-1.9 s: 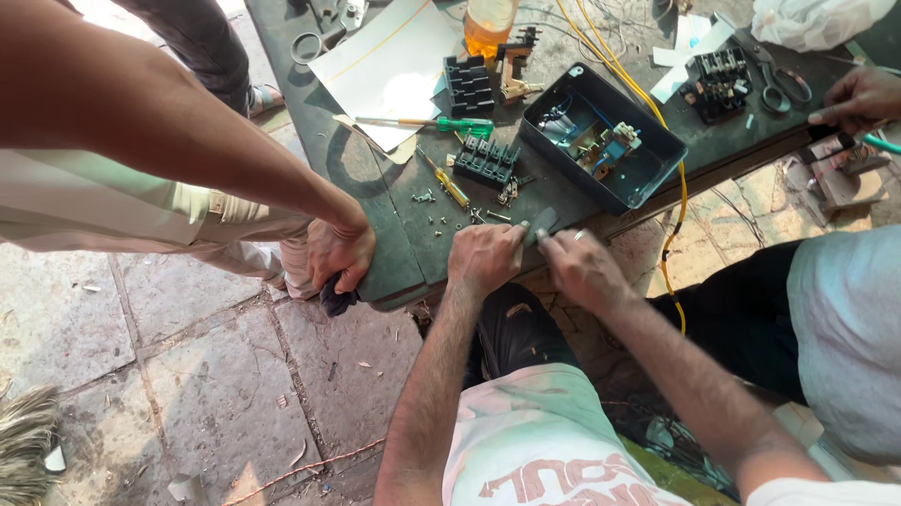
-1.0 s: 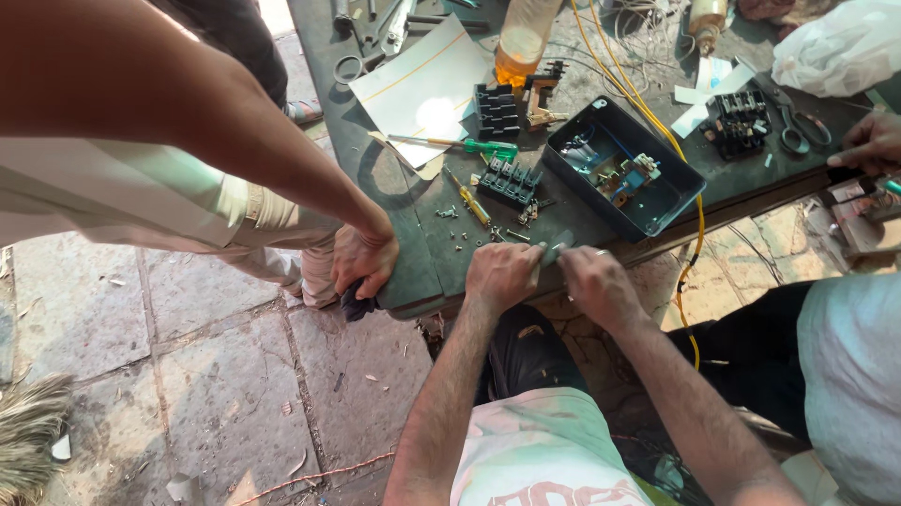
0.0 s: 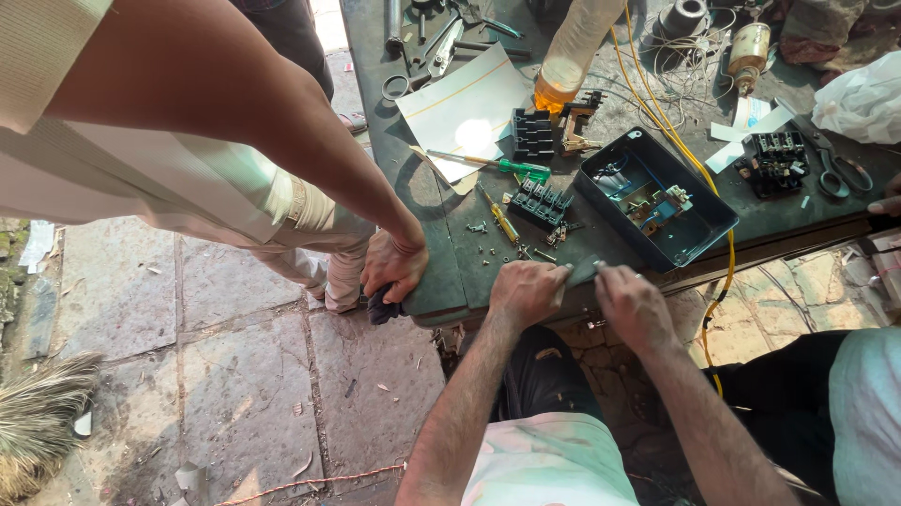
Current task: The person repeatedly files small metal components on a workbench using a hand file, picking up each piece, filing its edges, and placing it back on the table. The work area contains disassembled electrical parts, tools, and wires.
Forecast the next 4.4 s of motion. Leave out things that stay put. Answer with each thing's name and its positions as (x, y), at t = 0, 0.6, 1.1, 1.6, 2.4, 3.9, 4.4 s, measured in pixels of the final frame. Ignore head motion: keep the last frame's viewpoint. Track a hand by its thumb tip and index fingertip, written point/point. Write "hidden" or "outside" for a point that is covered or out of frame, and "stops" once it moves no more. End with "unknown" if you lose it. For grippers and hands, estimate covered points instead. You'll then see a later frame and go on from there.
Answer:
small metal contact piece: (598, 266) (603, 260) (597, 266) (600, 260) (580, 277) (599, 275) (589, 275)
right hand: (595, 281)/(599, 268) (599, 282)/(601, 270) (597, 281)/(599, 271) (598, 281)/(598, 269) (585, 290)/(584, 280) (596, 289)/(600, 277) (588, 291)/(591, 275)

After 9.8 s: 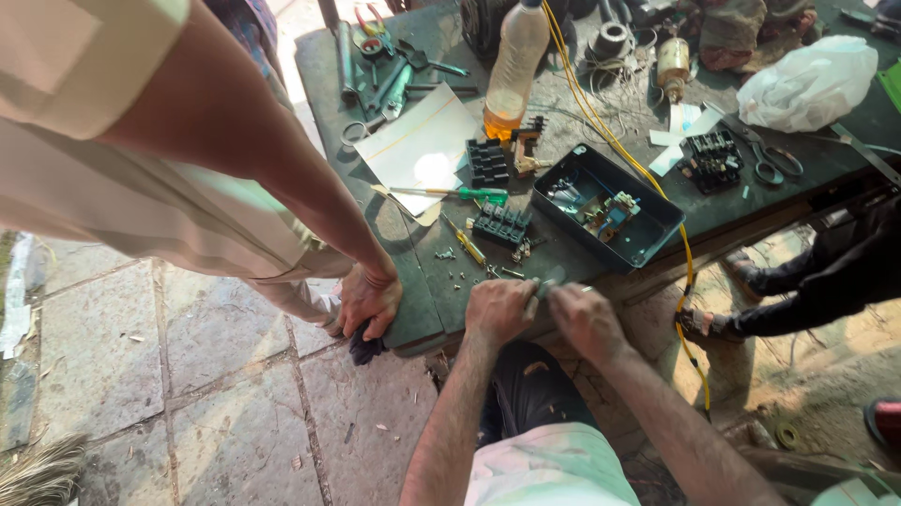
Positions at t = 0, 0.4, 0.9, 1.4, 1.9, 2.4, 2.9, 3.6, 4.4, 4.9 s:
small metal contact piece: (549, 287) (555, 284) (543, 300) (558, 294) (553, 261) (472, 239) hidden hidden hidden hidden
small metal contact piece: hidden hidden hidden hidden hidden hidden hidden (534, 264) (556, 269) (581, 262)
left hand: (535, 296)/(531, 287) (534, 296)/(531, 286) (535, 298)/(533, 287) (534, 298)/(531, 289) (531, 295)/(525, 298) (529, 301)/(525, 304) (522, 314)/(520, 310) (535, 298)/(526, 299) (535, 298)/(531, 297) (534, 298)/(534, 287)
right hand: (551, 295)/(552, 288) (558, 296)/(558, 289) (554, 307)/(550, 298) (570, 297)/(558, 293) (558, 268)/(559, 260) (479, 250)/(472, 237) (462, 255)/(450, 251) (538, 253)/(532, 261) (560, 266)/(556, 265) (590, 263)/(577, 257)

